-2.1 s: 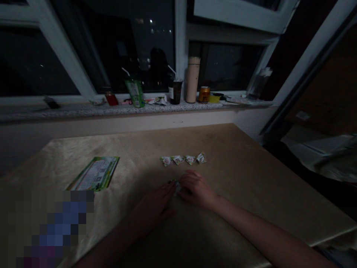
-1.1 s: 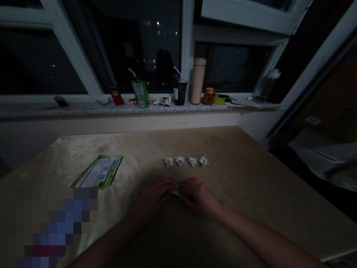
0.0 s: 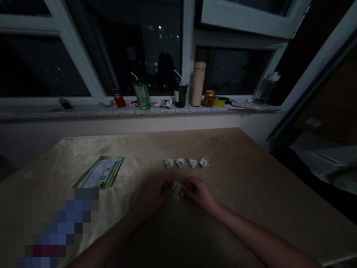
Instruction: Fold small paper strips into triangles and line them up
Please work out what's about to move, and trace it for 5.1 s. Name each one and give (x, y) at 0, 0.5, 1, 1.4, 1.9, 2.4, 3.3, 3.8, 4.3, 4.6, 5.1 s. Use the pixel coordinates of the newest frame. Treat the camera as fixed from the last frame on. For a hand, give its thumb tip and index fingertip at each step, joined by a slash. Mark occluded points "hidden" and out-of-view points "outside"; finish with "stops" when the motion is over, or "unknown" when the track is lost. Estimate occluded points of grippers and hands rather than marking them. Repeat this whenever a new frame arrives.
left hand: (171, 190)/(175, 178) (172, 199)/(179, 193) (173, 200)/(178, 199) (170, 198)/(178, 195) (172, 190)/(176, 190) (176, 188)/(174, 189) (179, 187)/(173, 189) (179, 186)/(173, 190) (177, 185)/(172, 186) (177, 191)/(183, 189) (188, 224)/(186, 197)
right hand: (184, 190)/(182, 187) (182, 199)/(183, 193) (180, 197)/(182, 192) (181, 197)/(181, 192) (181, 193)/(185, 190) (182, 187)/(186, 188) stops

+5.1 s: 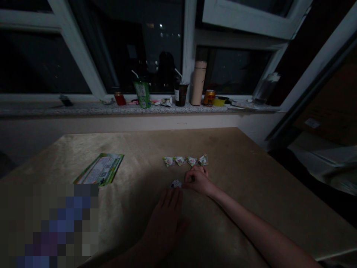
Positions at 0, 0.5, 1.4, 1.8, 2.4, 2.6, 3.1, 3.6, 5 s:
left hand: (186, 220)/(185, 194) (188, 224)/(185, 192) (186, 222)/(178, 192) (188, 221)/(178, 191) (186, 218)/(178, 191) (185, 219)/(178, 191) (184, 222)/(175, 190) (181, 224)/(170, 191) (187, 237)/(184, 188)
right hand: (182, 185)/(185, 183) (183, 184)/(186, 183) (183, 194)/(175, 191) (183, 194)/(176, 191) (183, 194)/(174, 190) (184, 194)/(175, 190) (187, 192)/(181, 191) (187, 192)/(182, 192) (185, 186)/(191, 186)

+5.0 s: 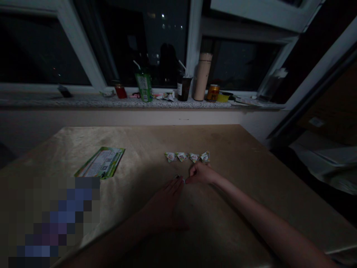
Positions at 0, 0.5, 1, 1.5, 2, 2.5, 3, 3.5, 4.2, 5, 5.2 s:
small folded printed paper: (181, 179) (181, 180) (181, 179) (180, 181) (179, 178) (179, 178) (176, 177) (175, 178) (173, 181) stops
left hand: (188, 231)/(185, 183) (186, 223)/(185, 183) (186, 216)/(185, 184) (178, 189)/(181, 177) (176, 182)/(180, 177) (177, 183)/(180, 177) (177, 183)/(179, 179) (176, 183)/(178, 178) (172, 183)/(171, 178) (172, 182)/(176, 179) (171, 183)/(175, 179)
right hand: (186, 182)/(192, 182) (186, 181)/(191, 182) (185, 181)/(191, 182) (185, 181)/(190, 181) (182, 179)/(184, 178) (180, 179)/(179, 178) (177, 181)/(177, 177) (178, 181)/(175, 178) (176, 181)/(171, 178) stops

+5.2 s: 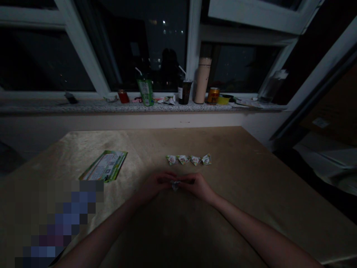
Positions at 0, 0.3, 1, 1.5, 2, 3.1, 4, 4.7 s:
small folded printed paper: (175, 185) (177, 185) (175, 184) (178, 190) (178, 194) (177, 185) stops
left hand: (173, 186)/(177, 182) (176, 188)/(173, 183) (179, 192)/(178, 180) (177, 185)/(178, 189) (178, 188)/(179, 192) (187, 239)/(182, 195) (183, 236)/(184, 195) (181, 225)/(181, 193)
right hand: (177, 185)/(173, 183) (177, 188)/(173, 183) (175, 187)/(176, 189) (180, 188)/(181, 191) (180, 192)/(180, 193) (182, 188)/(179, 187) (187, 195)/(177, 193) (186, 194)/(178, 192)

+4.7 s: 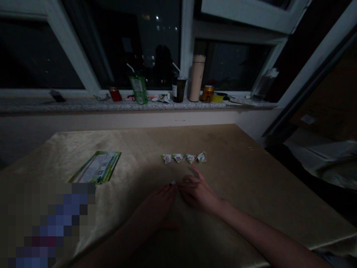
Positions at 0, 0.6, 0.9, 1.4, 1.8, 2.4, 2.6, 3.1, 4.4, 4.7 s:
small folded printed paper: (173, 182) (173, 184) (174, 186) (174, 186) (173, 186) (173, 185) (173, 185) (173, 185) hidden (179, 197)
left hand: (177, 224)/(177, 192) (175, 232)/(178, 193) (173, 235)/(177, 192) (172, 235)/(176, 193) (173, 236)/(176, 194) (176, 234)/(177, 194) (172, 231)/(177, 194) (172, 231)/(178, 195) (177, 192)/(177, 193) (177, 193)/(176, 190)
right hand: (182, 193)/(173, 191) (180, 194)/(173, 192) (179, 194)/(173, 189) (180, 198)/(174, 190) (184, 203)/(174, 192) (181, 202)/(173, 191) (181, 203)/(174, 191) (180, 202)/(172, 191) (173, 187)/(176, 188) (173, 189)/(176, 190)

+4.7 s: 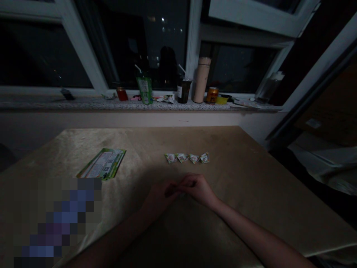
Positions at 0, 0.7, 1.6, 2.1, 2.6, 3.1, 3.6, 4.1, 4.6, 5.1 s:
small folded printed paper: (182, 195) hidden (183, 196) (177, 186) (180, 188) (177, 183) stops
left hand: (180, 192)/(179, 189) (177, 192)/(179, 193) (176, 195)/(174, 197) (175, 191)/(180, 178) (178, 193)/(183, 182) (179, 189)/(181, 180) (176, 187)/(180, 178) (176, 186)/(180, 179) (174, 186)/(178, 182) (171, 187)/(177, 181)
right hand: (177, 187)/(179, 189) (177, 191)/(180, 193) (180, 189)/(182, 189) (182, 184)/(183, 184) (174, 196)/(180, 186) (178, 187)/(180, 184) (179, 187)/(179, 182) (181, 186)/(181, 182) (183, 186)/(181, 181) (187, 185)/(184, 182)

